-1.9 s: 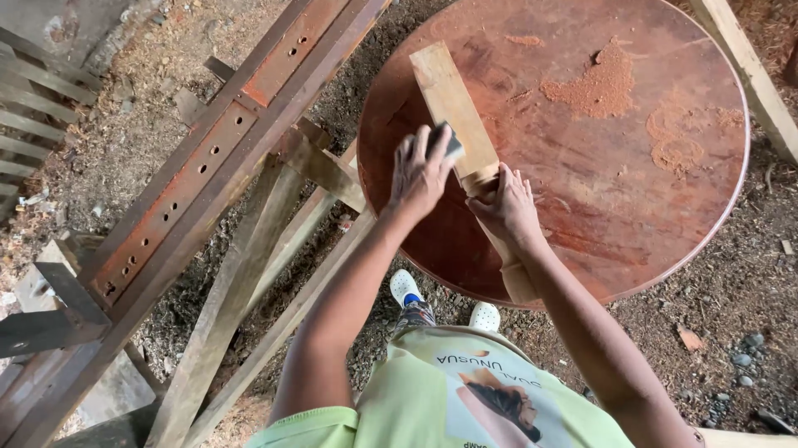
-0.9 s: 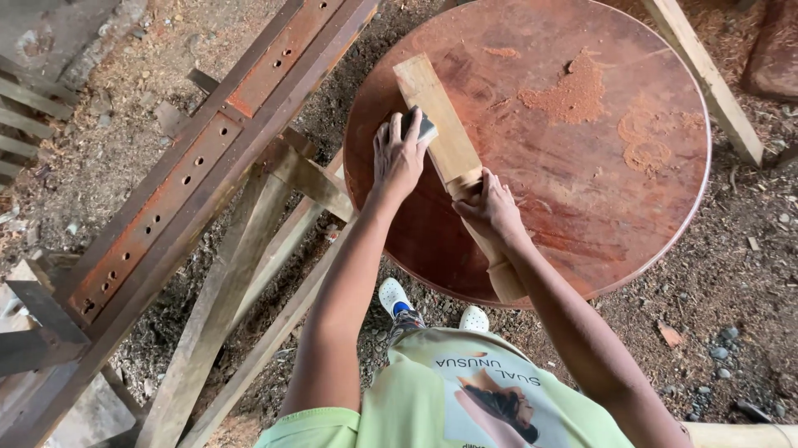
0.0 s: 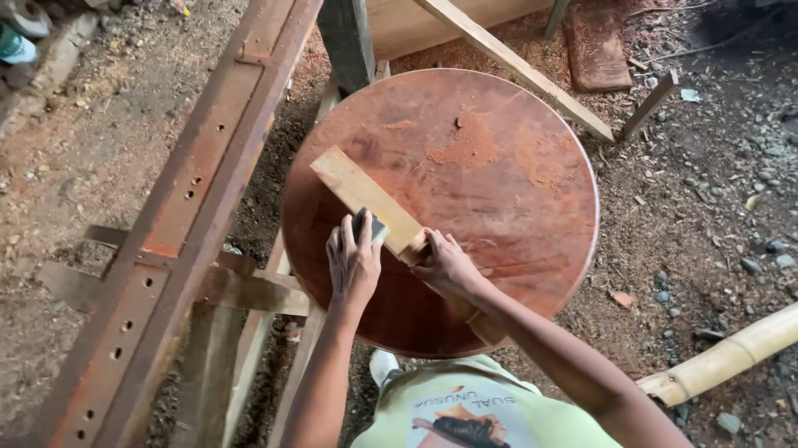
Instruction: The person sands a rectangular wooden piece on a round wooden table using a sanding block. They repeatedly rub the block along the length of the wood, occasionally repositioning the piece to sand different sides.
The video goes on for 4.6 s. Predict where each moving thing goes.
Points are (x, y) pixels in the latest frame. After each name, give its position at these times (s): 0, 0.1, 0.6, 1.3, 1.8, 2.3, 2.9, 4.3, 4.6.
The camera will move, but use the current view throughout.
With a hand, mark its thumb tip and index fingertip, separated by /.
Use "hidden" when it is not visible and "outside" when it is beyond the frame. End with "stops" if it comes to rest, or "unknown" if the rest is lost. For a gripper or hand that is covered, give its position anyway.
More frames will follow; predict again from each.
dark sanding block: (369, 227) (357, 215) (355, 214) (344, 201) (339, 196) (353, 201) (380, 228) (400, 224) (394, 218)
left hand: (381, 237)/(369, 213) (369, 227)/(357, 203) (366, 225)/(358, 199) (354, 213)/(344, 187) (351, 201)/(340, 181) (364, 212)/(352, 187) (390, 240)/(383, 213) (411, 237)/(406, 209) (404, 223)/(397, 198)
right hand: (413, 272)/(423, 229) (410, 279)/(421, 234) (397, 276)/(415, 235) (395, 275)/(415, 234) (385, 271)/(415, 235) (384, 272)/(416, 236) (389, 274)/(417, 237) stops

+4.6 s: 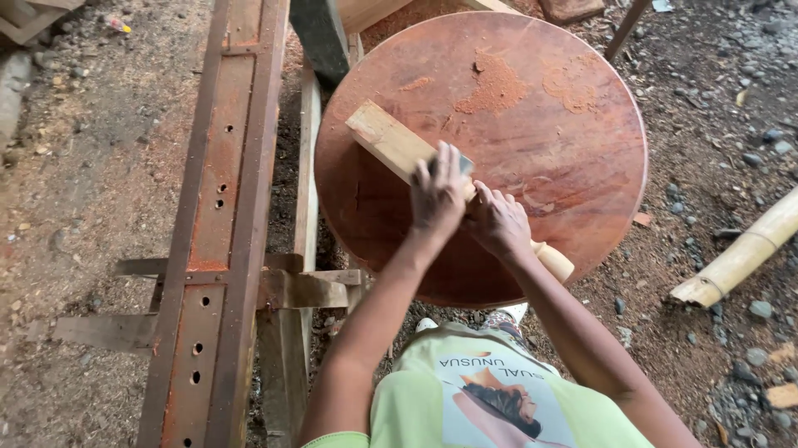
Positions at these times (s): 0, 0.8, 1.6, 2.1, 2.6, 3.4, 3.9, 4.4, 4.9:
dark sanding block: (453, 164) (422, 144) (437, 171) (432, 158) (424, 149) (444, 176) (445, 177) (439, 175) (434, 165)
left hand: (464, 167)/(452, 142) (436, 151)/(424, 127) (430, 158)/(446, 186) (445, 170)/(430, 141) (438, 162)/(424, 136) (458, 190)/(447, 160) (460, 189)/(448, 160) (451, 186)/(440, 160) (446, 174)/(432, 149)
right hand: (463, 223)/(479, 181) (462, 220)/(482, 178) (468, 225)/(488, 185) (472, 224)/(495, 182) (477, 218)/(494, 177) (465, 218)/(487, 174) stops

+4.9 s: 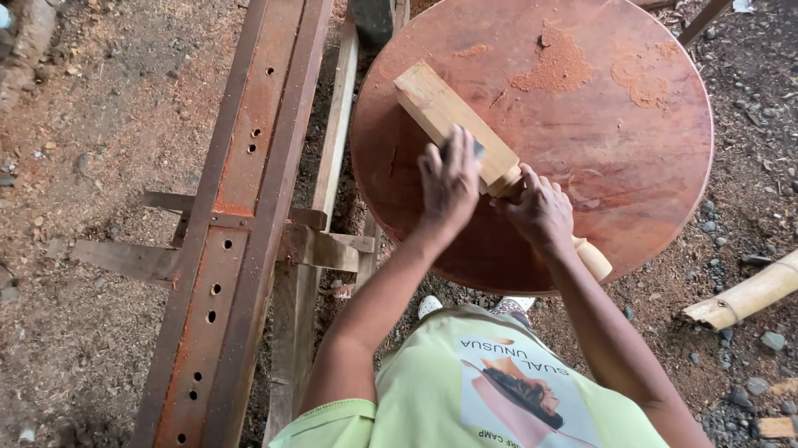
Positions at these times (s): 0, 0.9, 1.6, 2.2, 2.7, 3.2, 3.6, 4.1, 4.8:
dark sanding block: (466, 148) (454, 112) (489, 150) (496, 155) (500, 145) (493, 131) (488, 137) (468, 131) (452, 131)
left hand: (477, 160)/(467, 131) (466, 122)/(455, 95) (501, 161)/(495, 133) (509, 167)/(504, 135) (510, 157)/(508, 127) (501, 142)/(499, 112) (499, 146)/(497, 117) (479, 143)/(473, 113) (463, 142)/(451, 112)

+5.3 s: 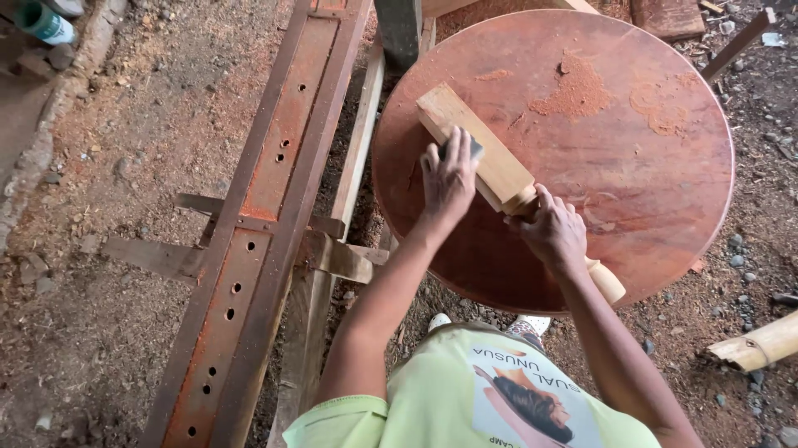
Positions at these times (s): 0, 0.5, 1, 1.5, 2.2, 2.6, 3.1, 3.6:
dark sanding block: (465, 148) (458, 146) (468, 156) (475, 153) (511, 182) (429, 145) (396, 221) (391, 234)
left hand: (475, 158)/(466, 131) (471, 156)/(461, 131) (480, 164)/(470, 135) (490, 163)/(481, 135) (523, 192)/(520, 163) (437, 143)/(430, 131) (391, 217)/(393, 213) (383, 230)/(388, 232)
right hand: (508, 223)/(538, 186) (506, 223)/(538, 185) (509, 223)/(539, 186) (508, 226)/(539, 188) (505, 226)/(538, 187) (499, 222)/(537, 173) (446, 192)/(462, 141) (543, 107)/(590, 83)

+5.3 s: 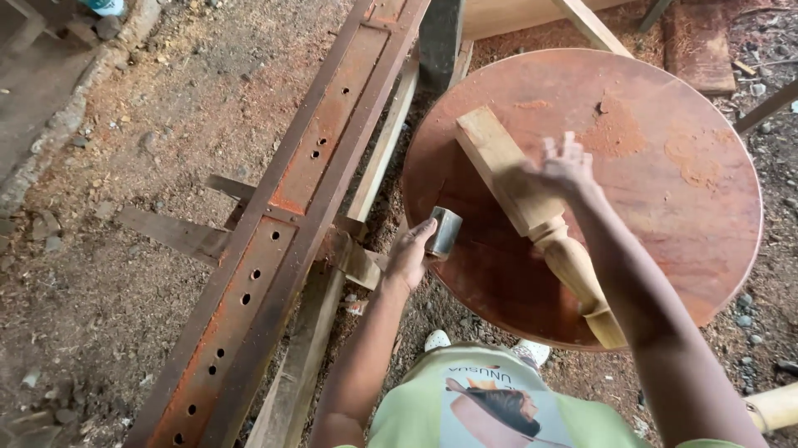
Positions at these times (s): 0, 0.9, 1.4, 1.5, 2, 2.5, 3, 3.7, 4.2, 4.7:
turned wooden leg with square end: (540, 218) (561, 211) (567, 209) (567, 207) (566, 204) (566, 204) (566, 209) (572, 230) (563, 230) (579, 237)
dark sanding block: (441, 233) (443, 237) (449, 236) (450, 235) (447, 242) (448, 245) (457, 246) (477, 226) (468, 258) (511, 211)
left hand: (436, 220)/(445, 221) (437, 219)/(445, 222) (441, 219)/(448, 223) (442, 218)/(449, 223) (437, 227)/(445, 230) (438, 226)/(445, 233) (449, 227)/(457, 232) (483, 219)/(476, 206) (474, 254)/(463, 239) (518, 222)/(504, 193)
right hand: (507, 173)/(537, 133) (546, 203)/(559, 175) (553, 205)/(574, 180) (542, 220)/(564, 183) (486, 192)/(514, 141) (529, 224)/(566, 177) (550, 230)/(587, 187) (525, 233)/(549, 193) (475, 157)/(481, 121) (541, 249)/(578, 186)

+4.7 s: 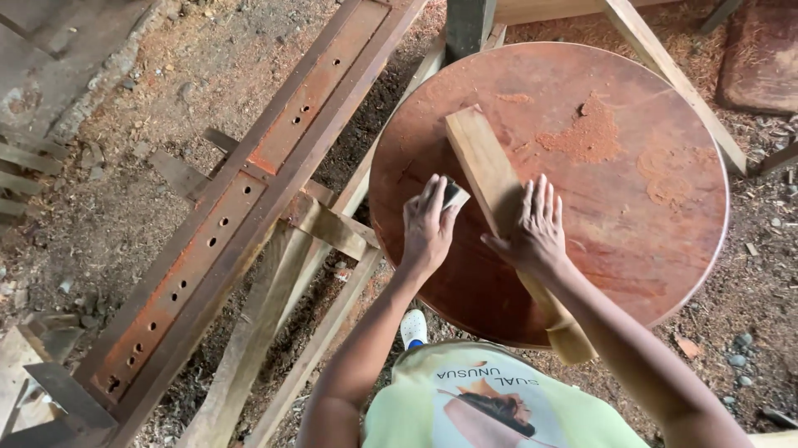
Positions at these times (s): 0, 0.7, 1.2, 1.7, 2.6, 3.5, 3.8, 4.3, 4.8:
turned wooden leg with square end: (512, 233) (532, 221) stops
dark sanding block: (451, 197) (468, 134) (489, 176) (459, 114) (484, 147) (497, 188) (463, 118) (488, 164) (482, 143)
left hand: (457, 209)/(447, 179) (480, 143)/(479, 116) (499, 182)/(495, 156) (464, 121)/(461, 97) (491, 154)/(488, 129) (507, 200)/(509, 172) (474, 126)/(470, 102) (498, 169)/(497, 143) (487, 147)/(487, 121)
right hand: (482, 239)/(531, 182) (510, 240)/(552, 201) (512, 242)/(550, 204) (515, 246)/(551, 203) stops

